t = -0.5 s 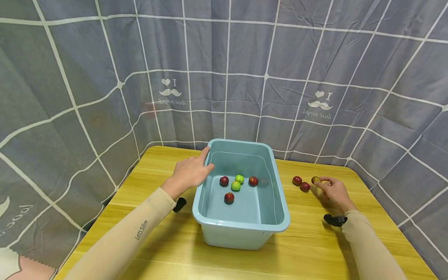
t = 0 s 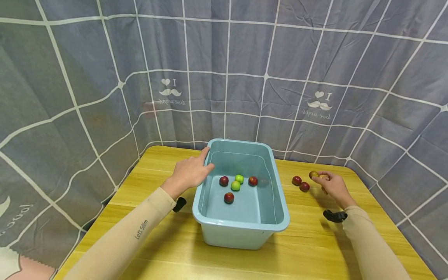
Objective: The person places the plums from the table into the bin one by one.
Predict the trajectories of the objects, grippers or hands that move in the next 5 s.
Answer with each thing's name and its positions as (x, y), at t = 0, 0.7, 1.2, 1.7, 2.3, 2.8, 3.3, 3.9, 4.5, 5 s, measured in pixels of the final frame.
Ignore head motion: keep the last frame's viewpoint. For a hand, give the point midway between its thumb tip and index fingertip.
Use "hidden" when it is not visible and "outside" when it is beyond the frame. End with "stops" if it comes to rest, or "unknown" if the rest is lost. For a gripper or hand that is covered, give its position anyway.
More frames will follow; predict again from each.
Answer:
yellow-red plum: (314, 175) (307, 168) (300, 162) (292, 155) (282, 151) (276, 149) (269, 147) (258, 148) (249, 152) (247, 158)
right hand: (313, 176) (305, 168) (298, 163) (291, 157) (281, 152) (275, 150) (267, 148) (256, 150) (247, 154) (244, 160)

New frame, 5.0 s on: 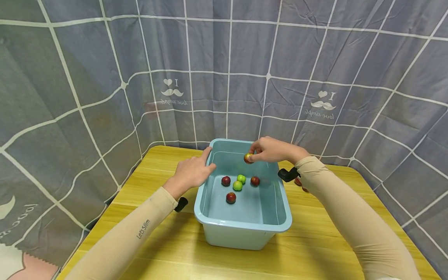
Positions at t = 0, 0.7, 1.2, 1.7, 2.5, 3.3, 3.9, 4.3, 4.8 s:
yellow-red plum: (249, 158) (257, 205) hidden hidden hidden hidden hidden hidden hidden
right hand: (247, 160) (248, 159) (256, 157) (265, 157) (282, 161) (296, 165) (303, 168) (306, 169) (309, 171)

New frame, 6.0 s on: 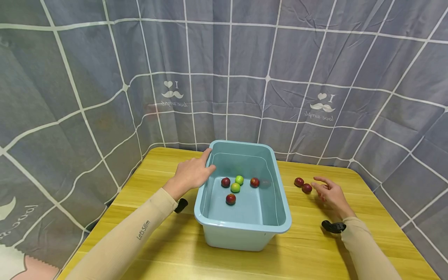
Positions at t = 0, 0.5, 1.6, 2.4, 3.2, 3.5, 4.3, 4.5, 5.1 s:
right hand: (312, 182) (310, 184) (307, 187) (306, 188) (306, 191) (307, 190) (309, 191) (309, 190) (307, 186)

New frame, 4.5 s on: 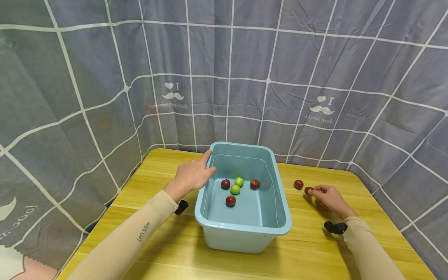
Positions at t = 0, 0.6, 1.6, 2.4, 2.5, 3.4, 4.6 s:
dark red plum: (309, 191) (308, 187) (302, 177) (294, 166) (293, 165) (282, 158) (264, 158)
right hand: (308, 192) (307, 188) (302, 178) (295, 169) (294, 167) (281, 160) (264, 159)

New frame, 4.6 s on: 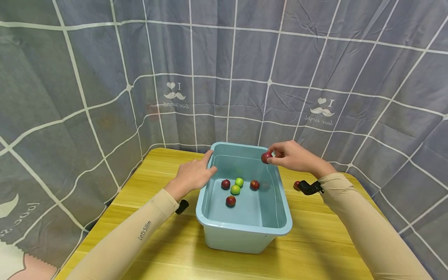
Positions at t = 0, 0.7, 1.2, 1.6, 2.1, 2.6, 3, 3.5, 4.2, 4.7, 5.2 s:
dark red plum: (266, 158) (255, 160) (254, 164) (255, 164) (252, 165) (251, 168) (259, 197) stops
right hand: (265, 159) (255, 162) (253, 165) (254, 166) (251, 166) (250, 170) (250, 168) (255, 163) (267, 158) (278, 160) (283, 161)

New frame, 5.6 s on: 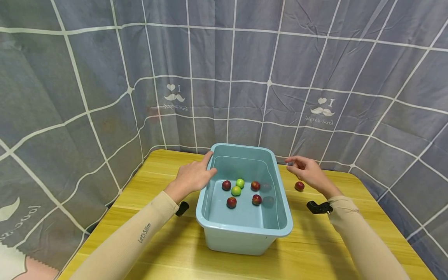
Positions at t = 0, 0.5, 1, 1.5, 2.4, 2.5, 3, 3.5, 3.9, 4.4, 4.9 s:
right hand: (284, 166) (289, 169) (293, 172) (295, 175) (298, 182) (299, 182) (298, 182) stops

